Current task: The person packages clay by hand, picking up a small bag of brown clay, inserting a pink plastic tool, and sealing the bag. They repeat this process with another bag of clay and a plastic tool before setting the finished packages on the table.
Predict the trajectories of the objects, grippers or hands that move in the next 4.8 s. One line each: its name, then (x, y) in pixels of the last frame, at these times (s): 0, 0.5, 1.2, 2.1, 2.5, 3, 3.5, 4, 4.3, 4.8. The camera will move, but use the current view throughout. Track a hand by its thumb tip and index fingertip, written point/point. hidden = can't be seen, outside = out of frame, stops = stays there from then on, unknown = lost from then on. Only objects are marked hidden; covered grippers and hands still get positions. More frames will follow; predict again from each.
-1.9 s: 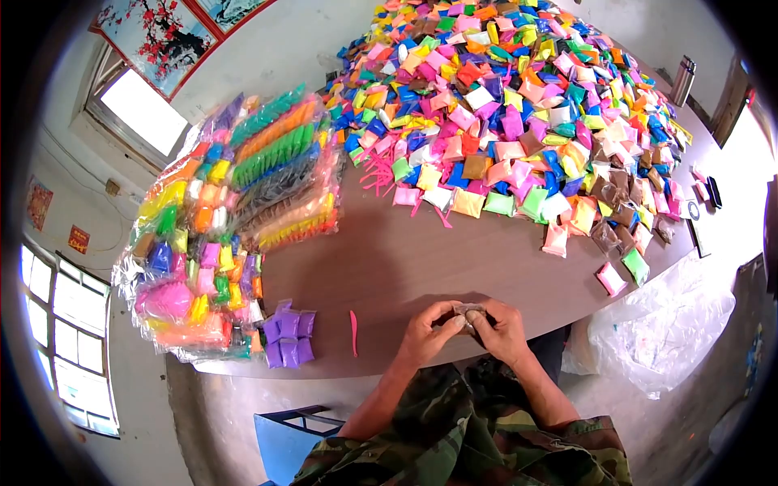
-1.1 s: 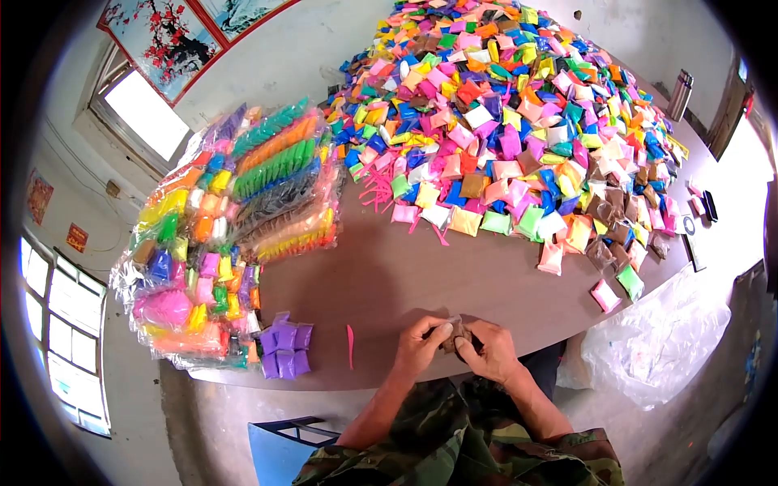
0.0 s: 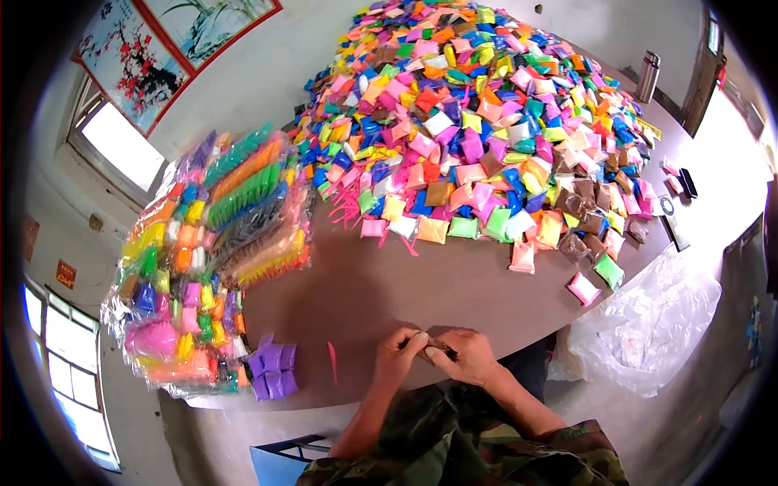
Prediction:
small bag of brown clay: (428, 347) (427, 332) (440, 321) (433, 322) (439, 330) (441, 336) (442, 335) stops
left hand: (423, 337)/(425, 337) (420, 334)/(422, 332) (439, 328)/(438, 322) (434, 335)/(435, 330) (435, 337)/(437, 336) (434, 334)/(438, 333) (435, 336)/(437, 332) (441, 345)/(436, 336) (437, 342)/(432, 328) (438, 341)/(436, 328)
right hand: (431, 352)/(436, 345) (441, 340)/(443, 336) (456, 329)/(453, 319) (446, 330)/(444, 321) stops

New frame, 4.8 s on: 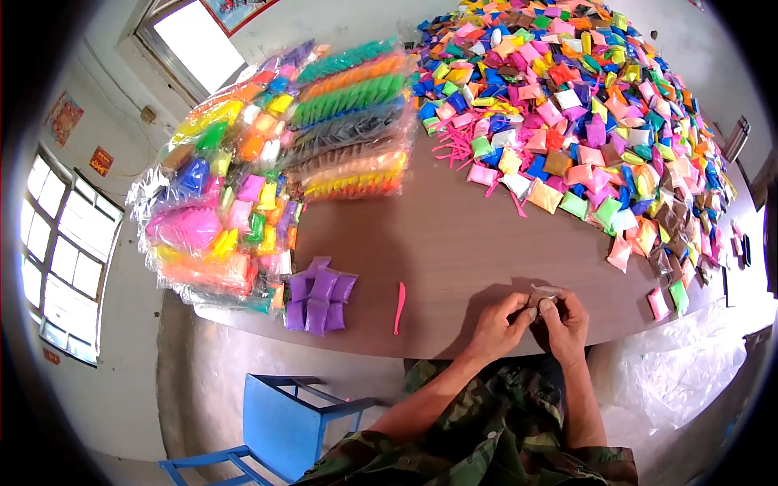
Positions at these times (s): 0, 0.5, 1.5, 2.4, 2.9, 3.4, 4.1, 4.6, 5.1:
small bag of brown clay: (542, 300) (539, 303) (531, 300) (533, 305) (530, 316) (530, 317) (543, 304) (545, 295) (541, 294)

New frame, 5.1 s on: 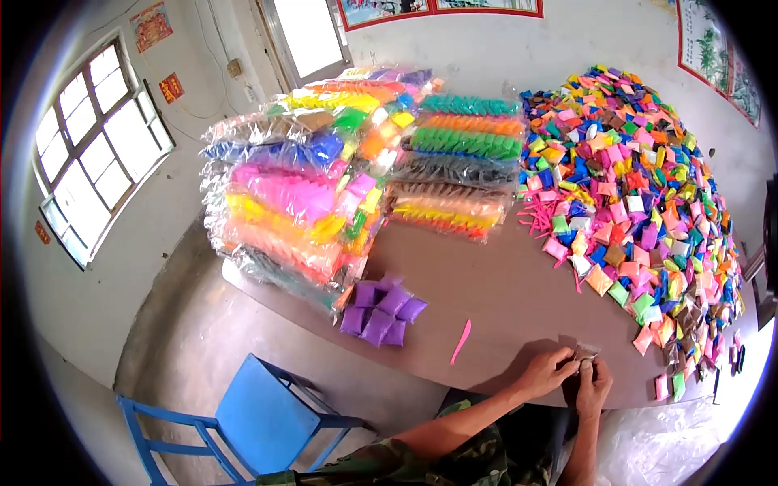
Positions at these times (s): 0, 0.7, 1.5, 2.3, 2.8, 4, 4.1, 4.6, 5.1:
left hand: (577, 363)/(569, 359) (573, 359)/(573, 355) (573, 371)/(572, 361) (573, 377)/(567, 369) (572, 371)/(573, 366) (575, 379)/(571, 372) (577, 379)/(572, 372) (577, 376)/(575, 373) (565, 366)/(563, 357)

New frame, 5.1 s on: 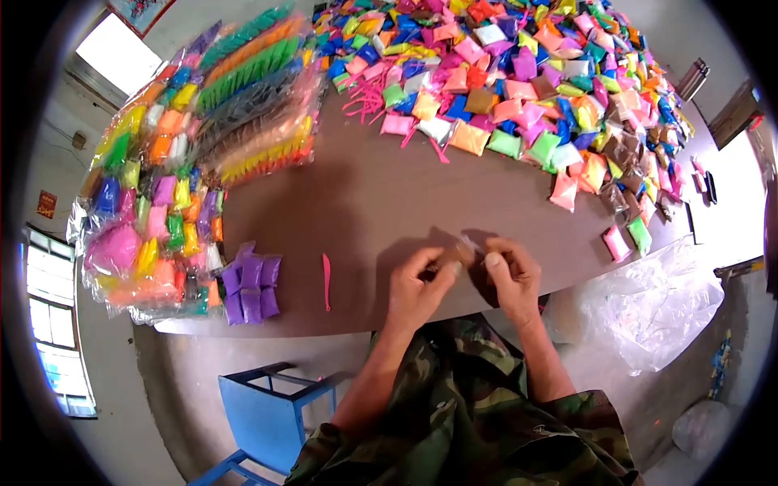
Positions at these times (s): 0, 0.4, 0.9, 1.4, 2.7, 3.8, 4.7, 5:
small bag of brown clay: (458, 254) (409, 245) (413, 251) (413, 251) (428, 246) (418, 264) (409, 272) (412, 268)
pink plastic clay tool: (327, 281) (327, 281) (327, 281) (327, 281) (328, 280) (344, 278) (401, 259) (417, 256)
left hand: (453, 267)/(447, 256) (424, 262)/(412, 246) (425, 202)/(415, 185) (407, 185)/(411, 193) (331, 279)/(325, 275) (341, 279)/(336, 278) (388, 263)/(390, 257) (408, 256)/(409, 253)
right hand: (488, 255)/(485, 249) (478, 258)/(479, 251) (480, 258)/(479, 252) (478, 259)/(478, 253) (441, 271)/(442, 260) (425, 285)/(419, 274) stops

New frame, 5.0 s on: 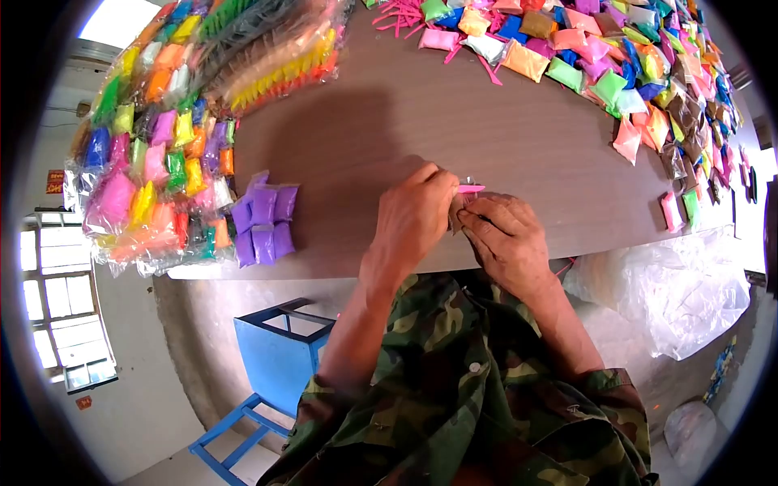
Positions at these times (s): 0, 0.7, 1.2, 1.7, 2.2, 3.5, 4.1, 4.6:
small bag of brown clay: (462, 204) (464, 205) (457, 205) (458, 202) (455, 198) (453, 196) (451, 197) (437, 196)
pink plastic clay tool: (463, 188) (472, 188) (448, 204) (442, 201) (424, 192) (439, 203) (420, 203) (395, 213)
left hand: (452, 188)/(453, 184) (460, 187)/(458, 185) (434, 205)/(435, 201) (431, 208)/(430, 206) (418, 200)/(416, 200) (425, 208)/(422, 203) (414, 215)/(411, 218) (393, 222)/(390, 223)

